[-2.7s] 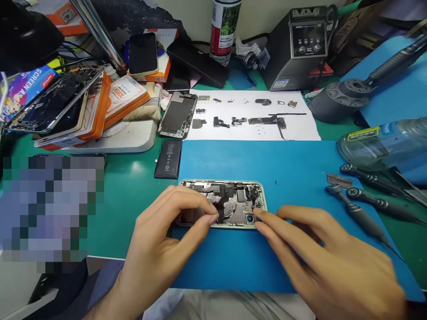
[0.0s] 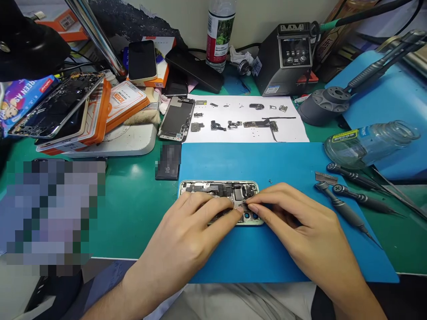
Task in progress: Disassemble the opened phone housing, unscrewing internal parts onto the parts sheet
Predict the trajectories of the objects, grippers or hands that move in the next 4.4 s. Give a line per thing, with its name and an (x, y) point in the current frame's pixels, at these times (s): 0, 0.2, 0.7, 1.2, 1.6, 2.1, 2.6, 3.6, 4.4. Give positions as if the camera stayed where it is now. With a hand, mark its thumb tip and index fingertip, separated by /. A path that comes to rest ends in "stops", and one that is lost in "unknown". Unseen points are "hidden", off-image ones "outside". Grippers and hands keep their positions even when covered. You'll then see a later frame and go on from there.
gray precision screwdriver: (346, 212) (346, 212) (346, 212) (346, 212) (346, 212) (342, 207) (353, 171) (300, 198) (282, 192)
left hand: (232, 224)/(244, 211) (241, 229)/(244, 212) (238, 230)/(247, 219) (237, 229)/(248, 218) (238, 222)/(253, 206) (237, 216)/(249, 207) (236, 216)/(250, 205) (245, 218)/(250, 203) (241, 213)/(248, 205)
right hand: (255, 203)/(249, 206) (255, 204)/(248, 204) (254, 202)/(246, 196) (268, 211)/(252, 204) (273, 214)/(253, 208) (356, 221)/(339, 201) (349, 166)/(373, 148) (304, 195)/(327, 159) (280, 191)/(299, 161)

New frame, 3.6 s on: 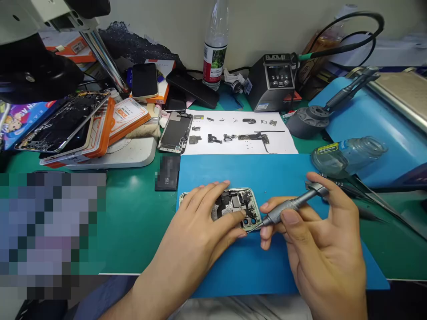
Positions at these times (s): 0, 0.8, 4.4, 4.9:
gray precision screwdriver: (288, 207) (275, 202) (331, 204) (331, 204)
left hand: (240, 228)/(244, 213) (237, 223)/(243, 215) stops
right hand: (290, 205)/(308, 171) (270, 200)/(285, 172) unknown

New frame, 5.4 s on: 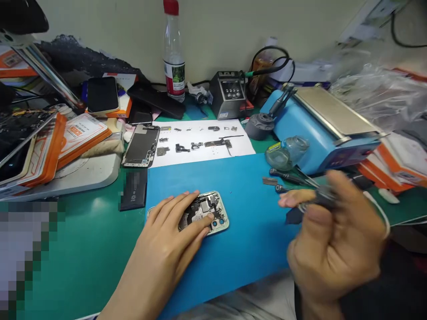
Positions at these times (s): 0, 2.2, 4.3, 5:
dark precision screwdriver: (310, 205) (275, 211) stops
dark precision screwdriver: (292, 178) (300, 172) (269, 200) (237, 200)
right hand: (301, 203)/(312, 169) (286, 175)/(289, 170) (238, 200)/(255, 171) (232, 208)/(235, 181)

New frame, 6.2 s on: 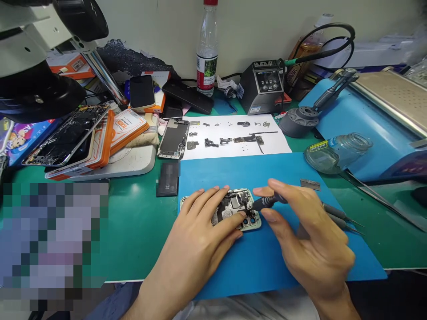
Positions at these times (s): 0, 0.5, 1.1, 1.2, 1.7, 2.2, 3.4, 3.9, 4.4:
dark precision screwdriver: (268, 202) (302, 184) (305, 185) (316, 189) (263, 200) (264, 200) (270, 199) (265, 197) (291, 208)
right hand: (260, 209)/(272, 185) (287, 182)/(320, 162) (293, 181)/(327, 163) (299, 183)/(332, 164) (261, 188)/(273, 168) (263, 188)/(273, 168) (247, 204)/(264, 174) (247, 203)/(268, 170) (266, 209)/(304, 176)

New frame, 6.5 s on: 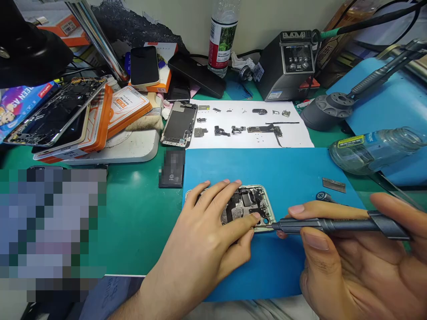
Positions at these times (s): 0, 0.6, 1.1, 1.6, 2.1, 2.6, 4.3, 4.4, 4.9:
opened phone housing: (230, 209) (230, 208) (229, 208) (230, 209) (231, 209) (230, 210) (233, 213) (234, 212) (238, 213)
dark precision screwdriver: (330, 228) (324, 226) (319, 224) (322, 213) (294, 202) (285, 209) outside hidden hidden
left hand: (248, 223)/(261, 215) (247, 226)/(259, 214) (248, 229)/(259, 214) (250, 232)/(260, 215) (249, 228)/(259, 214) (239, 217)/(249, 204) (243, 220)/(258, 201) (244, 222)/(258, 204) (246, 221)/(258, 205)
right hand: (284, 224)/(365, 194) (284, 225)/(354, 188) (268, 225)/(312, 182) (278, 214)/(351, 180) (260, 203)/(298, 163) (288, 207)/(304, 184) outside (404, 196)/(409, 173) (388, 193)/(384, 171)

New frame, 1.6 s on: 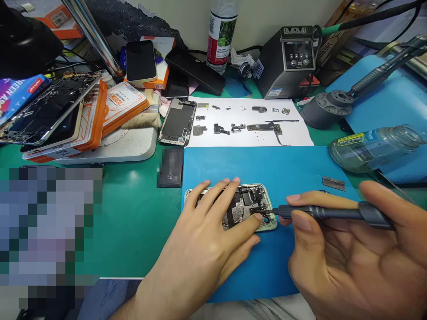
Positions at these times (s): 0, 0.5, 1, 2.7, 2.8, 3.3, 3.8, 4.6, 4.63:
opened phone housing: (230, 209) (231, 209) (230, 209) (234, 213) (235, 212) (239, 213) (239, 222) (241, 215) (241, 215)
dark precision screwdriver: (327, 213) (299, 202) (289, 209) outside hidden hidden hidden hidden hidden
left hand: (252, 232)/(261, 215) (250, 228)/(260, 213) (241, 217)/(250, 203) (244, 220)/(260, 201) (245, 221)/(259, 204) (247, 221)/(260, 204) (201, 230)/(208, 195) (209, 228)/(218, 186) (214, 220)/(221, 181)
right hand: (281, 213)/(359, 179) (262, 202)/(304, 162) (291, 207)/(312, 184) outside (406, 195)/(411, 171) (388, 192)/(384, 170) outside (349, 222)/(346, 196) (350, 222)/(348, 194)

